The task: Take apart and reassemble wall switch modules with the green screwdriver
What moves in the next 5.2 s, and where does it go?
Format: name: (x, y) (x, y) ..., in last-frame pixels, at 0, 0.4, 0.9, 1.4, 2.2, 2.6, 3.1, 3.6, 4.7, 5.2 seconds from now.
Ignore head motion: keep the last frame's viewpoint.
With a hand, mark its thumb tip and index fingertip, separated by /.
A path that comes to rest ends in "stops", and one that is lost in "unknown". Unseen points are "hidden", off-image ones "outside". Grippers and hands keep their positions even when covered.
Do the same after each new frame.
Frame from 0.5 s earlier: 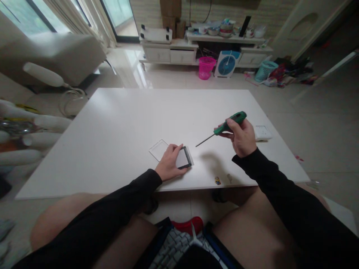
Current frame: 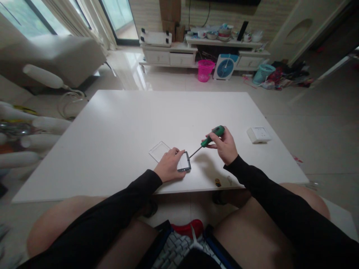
green screwdriver: (208, 140) (205, 144) (209, 146) (209, 150) (210, 150) (209, 150) (209, 148) (210, 151) (210, 151) (207, 148)
right hand: (209, 131)/(214, 132) (204, 136)/(211, 135) (209, 135)/(217, 138) (213, 137)/(219, 144) (214, 138)/(219, 144) (214, 137)/(218, 144) (211, 138)/(220, 141) (215, 138)/(219, 146) (216, 138)/(220, 145) (208, 139)/(218, 141)

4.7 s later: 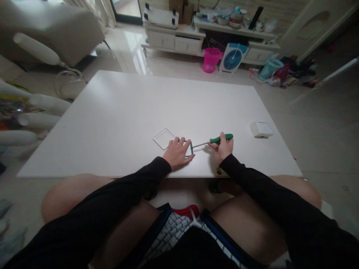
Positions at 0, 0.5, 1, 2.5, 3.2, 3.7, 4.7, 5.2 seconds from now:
green screwdriver: (214, 141) (214, 136) (213, 142) (218, 136) (215, 134) (212, 134) (213, 136) (213, 140)
white switch rocker cover: (189, 150) (189, 150) (189, 150) (162, 133) stops
white switch rocker cover: hidden hidden hidden (178, 147) (178, 147) (183, 148) (184, 148) (185, 150)
left hand: (194, 155)/(189, 143) (194, 155)/(189, 143) (195, 155)/(190, 144) (162, 133)/(161, 131) (179, 159)/(180, 142) (184, 159)/(186, 146) (188, 159)/(189, 144) (193, 157)/(188, 141)
right hand: (221, 129)/(223, 136) (215, 128)/(224, 131) (217, 130)/(219, 138) (227, 126)/(228, 129) (221, 122)/(225, 127) (215, 127)/(222, 128) (216, 126)/(222, 130) (217, 130)/(222, 136)

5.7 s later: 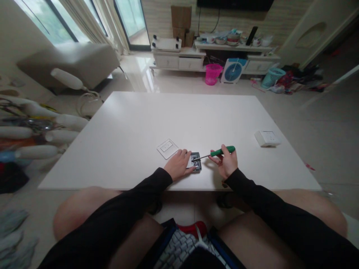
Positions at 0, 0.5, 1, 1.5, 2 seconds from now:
green screwdriver: (215, 154) (217, 149) (222, 145) (221, 143) (221, 149)
white switch rocker cover: (190, 162) (170, 143) (170, 145) stops
left hand: (196, 167)/(191, 154) (177, 149)/(174, 138) (178, 163)/(183, 144) (191, 174)/(192, 156) (192, 173)/(191, 158)
right hand: (220, 141)/(225, 149) (224, 136)/(228, 144) (228, 132)/(231, 138) (224, 132)/(230, 134) (214, 150)/(212, 141)

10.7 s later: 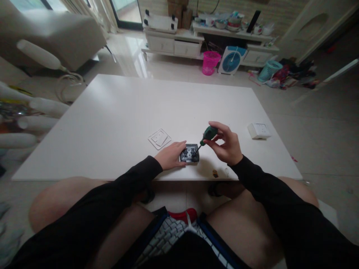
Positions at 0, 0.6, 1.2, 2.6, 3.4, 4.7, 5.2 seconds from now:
right hand: (204, 141)/(206, 124) (209, 137)/(212, 122) (210, 137)/(213, 124) (210, 136)/(210, 121) (206, 141)/(209, 123) (209, 137)/(213, 122) (212, 137)/(216, 123)

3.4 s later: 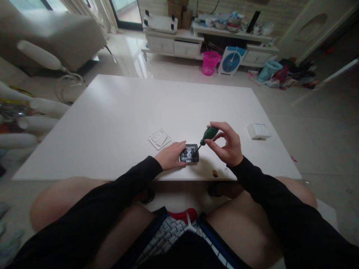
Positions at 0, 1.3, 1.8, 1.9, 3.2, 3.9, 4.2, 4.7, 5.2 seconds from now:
right hand: (206, 141)/(209, 123) (209, 137)/(213, 122) (212, 137)/(215, 123) (214, 137)/(214, 122) (213, 139)/(214, 123) (212, 137)/(215, 123) (211, 137)/(214, 123) (210, 134)/(208, 121) (208, 136)/(208, 122)

